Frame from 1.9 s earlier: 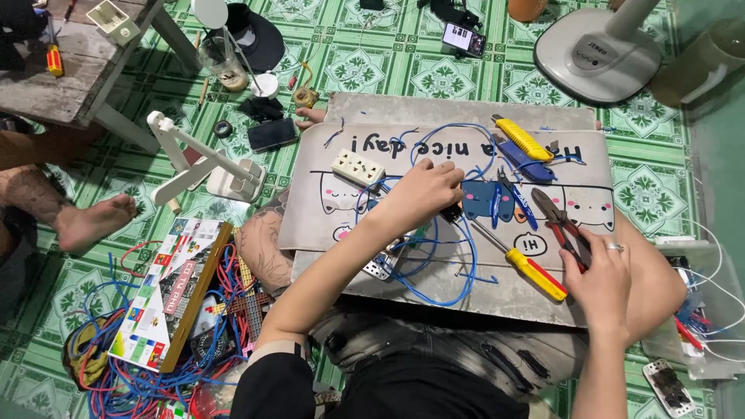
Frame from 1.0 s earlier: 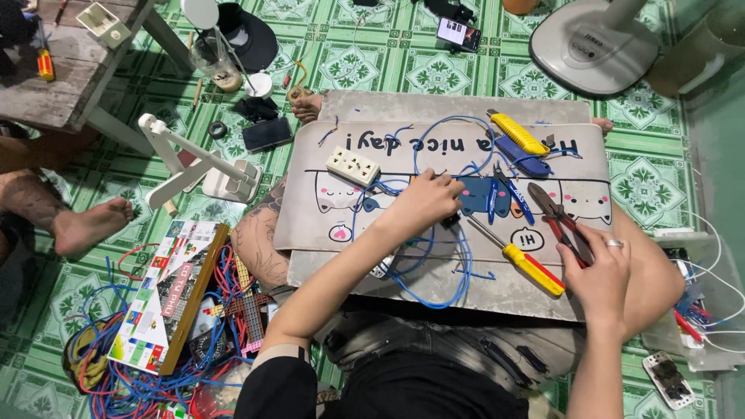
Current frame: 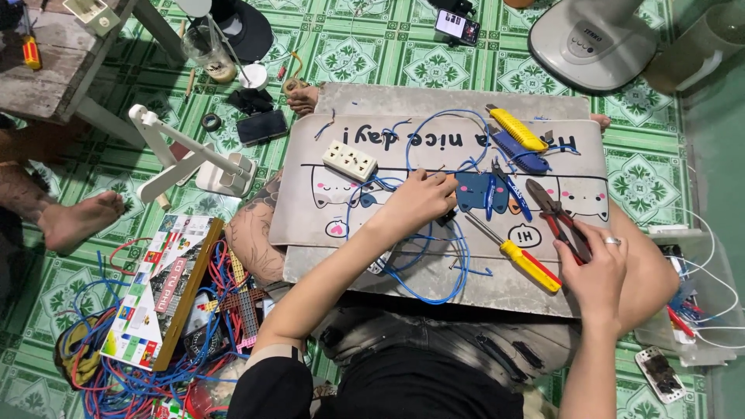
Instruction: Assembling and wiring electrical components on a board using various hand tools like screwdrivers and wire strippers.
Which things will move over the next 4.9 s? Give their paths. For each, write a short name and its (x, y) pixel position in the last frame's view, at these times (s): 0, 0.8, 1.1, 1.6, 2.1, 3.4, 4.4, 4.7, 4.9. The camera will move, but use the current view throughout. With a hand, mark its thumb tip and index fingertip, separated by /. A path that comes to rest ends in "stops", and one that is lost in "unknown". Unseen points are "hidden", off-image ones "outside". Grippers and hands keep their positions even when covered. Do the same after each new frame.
cream three-outlet socket block: (350, 161) (350, 161) (350, 161) (350, 161) (350, 161) (383, 135) (406, 143) stops
yellow and red screwdriver: (521, 260) (521, 260) (521, 260) (521, 260) (521, 260) (533, 242) (476, 215) stops
left hand: (435, 200)/(440, 202) (415, 212)/(443, 202) (361, 222)/(376, 195) (338, 221)/(336, 199) (278, 370)/(280, 348) (406, 167)/(343, 109) (414, 163)/(387, 126) (414, 164)/(389, 127) (414, 167)/(395, 132)
right hand: (560, 241)/(574, 221) (560, 243)/(576, 222) (563, 247)/(578, 222) (576, 233)/(587, 218) (616, 299)/(639, 259) (525, 253)/(540, 232) (477, 224)/(476, 199) (478, 225)/(476, 200) (485, 225)/(474, 202)

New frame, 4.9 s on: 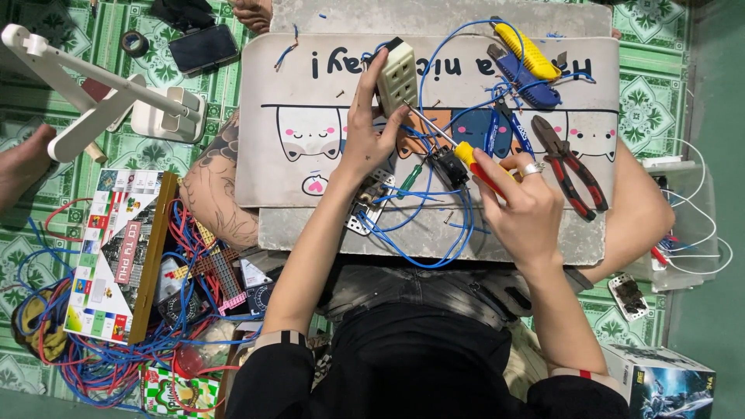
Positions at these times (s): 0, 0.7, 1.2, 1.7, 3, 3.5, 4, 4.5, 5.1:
cream three-outlet socket block: (397, 78) (403, 74) (401, 77) (403, 74) (402, 76) (404, 73) (403, 72) (387, 69) (376, 73)
yellow and red screwdriver: (478, 168) (483, 159) (485, 156) (484, 157) (483, 156) (483, 153) (478, 165) (524, 189) (567, 219)
left hand: (405, 105)/(382, 59) (410, 104)/(397, 55) (410, 104)/(399, 58) (408, 102)/(402, 59) (406, 106)/(391, 63) (402, 105)/(393, 62) (403, 105)/(389, 59) (390, 95)/(369, 54) (380, 93)/(352, 63)
right hand: (486, 176)/(478, 151) (475, 173)/(480, 143) (475, 168)/(484, 155) (476, 173)/(480, 150) (479, 164)/(492, 143) (479, 159)/(491, 137) (472, 176)/(483, 148) (512, 196)/(523, 171) (557, 221)/(573, 205)

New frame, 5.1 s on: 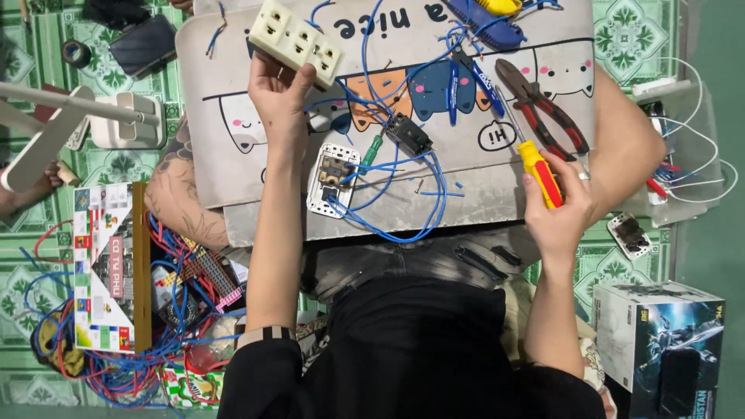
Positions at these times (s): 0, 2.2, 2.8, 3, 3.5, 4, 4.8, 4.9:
cream three-outlet socket block: (296, 44) hidden hidden hidden hidden (271, 56) stops
yellow and red screwdriver: (538, 169) (502, 171) (508, 172) (505, 172) (505, 172) (476, 186) (482, 183) (482, 183)
white wired switch plate: (333, 180) (333, 180) (307, 165) (312, 165) (312, 167) (304, 174) stops
black circuit breaker with blue wires: (407, 135) (379, 106) (388, 110) stops
left hand: (311, 66)/(280, 36) (361, 126)/(382, 95) (322, 178)/(304, 154) (317, 184)/(306, 180) (310, 194)/(288, 169) (326, 203)/(293, 169) stops
right hand: (528, 173)/(542, 153) (496, 177)/(506, 158) (494, 181)/(506, 161) (492, 182)/(504, 162) (495, 179)/(507, 160) (471, 190)/(483, 172) (404, 38)/(389, 32) (402, 44)/(391, 43)

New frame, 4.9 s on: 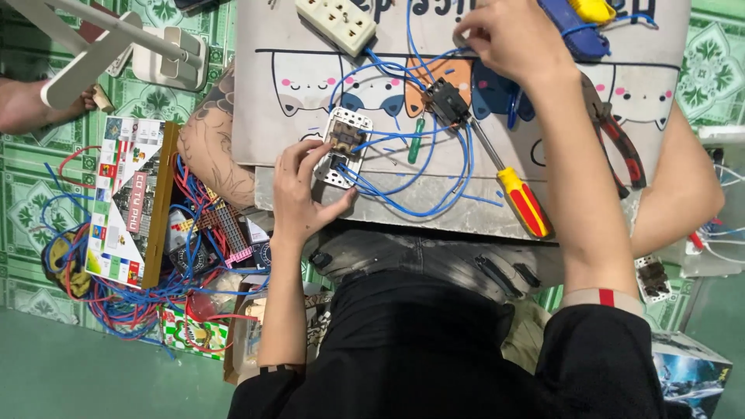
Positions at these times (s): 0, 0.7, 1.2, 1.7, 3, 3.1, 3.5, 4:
small metal screw: hidden hidden hidden (339, 202) (168, 183) (171, 183) (190, 182) (180, 166)
left hand: (354, 185)/(329, 145) (343, 191)/(315, 147) (369, 195)/(362, 178) (340, 205)/(331, 197) (176, 184)/(172, 185) (179, 183)/(177, 189) (199, 182)/(186, 193) (191, 178)/(182, 169)
right hand: (473, 34)/(462, 31) (465, 41)/(461, 39) (415, 164)/(409, 158) (390, 201)/(382, 187) (460, 154)/(458, 150) (460, 156)/(458, 152) (468, 153)/(466, 151) (490, 151)/(487, 153)

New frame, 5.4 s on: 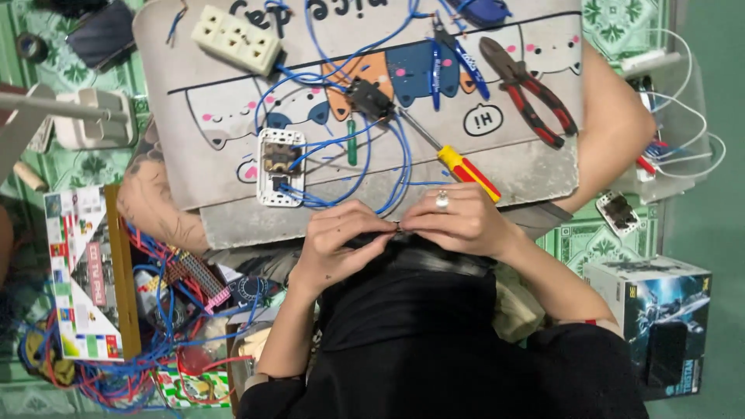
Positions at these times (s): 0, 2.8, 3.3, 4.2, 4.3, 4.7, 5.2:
small metal screw: (397, 228) hidden (248, 90) (376, 147) (379, 149) (403, 166) (402, 183)
left hand: (394, 226)/(400, 229) (260, 95)/(267, 95) (241, 89)/(247, 88) (374, 153)/(378, 142) (379, 156)/(382, 142) (402, 173)/(402, 162) (402, 178)/(405, 170)
right hand: (406, 225)/(401, 230) (513, 165)/(530, 162) (514, 162)/(529, 161) (435, 120)/(436, 110) (429, 111)/(434, 111) (416, 168)/(413, 168) (404, 179)/(398, 178)

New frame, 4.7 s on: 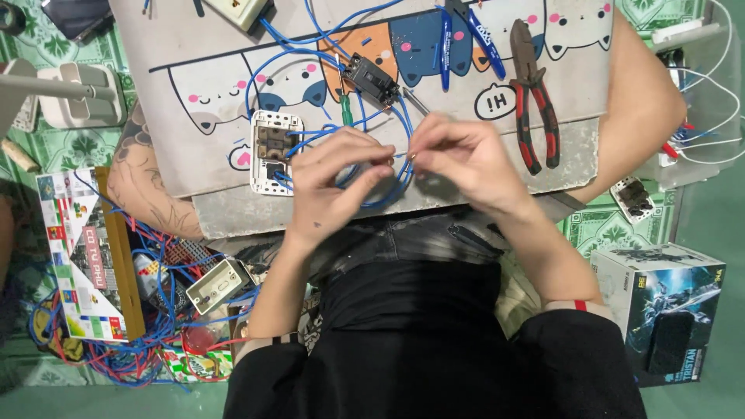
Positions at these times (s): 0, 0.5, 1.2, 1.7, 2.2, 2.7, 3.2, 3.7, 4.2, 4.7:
cream three-outlet socket block: (239, 9) (239, 9) (239, 9) outside outside outside outside outside outside outside
yellow and red screwdriver: (475, 163) (475, 163) (475, 163) (466, 154) (428, 122) (408, 128) stops
small metal screw: (396, 156) (395, 173) hidden hidden hidden hidden hidden hidden hidden hidden
left hand: (395, 163)/(394, 152) (394, 169)/(397, 161) (277, 93)/(272, 72) (247, 15)/outside (297, 52)/outside (302, 49)/outside (305, 42)/(302, 37) (306, 44)/(305, 42) (309, 45)/(303, 45) (312, 45)/(304, 45)
right hand: (411, 155)/(409, 156) (398, 167)/(392, 167) (453, 104)/(452, 104) (464, 171)/(480, 145) (421, 139)/(426, 93) (398, 144)/(397, 98) (405, 139)/(399, 100) (399, 142)/(402, 95) (403, 146)/(390, 106) (419, 128)/(403, 111)

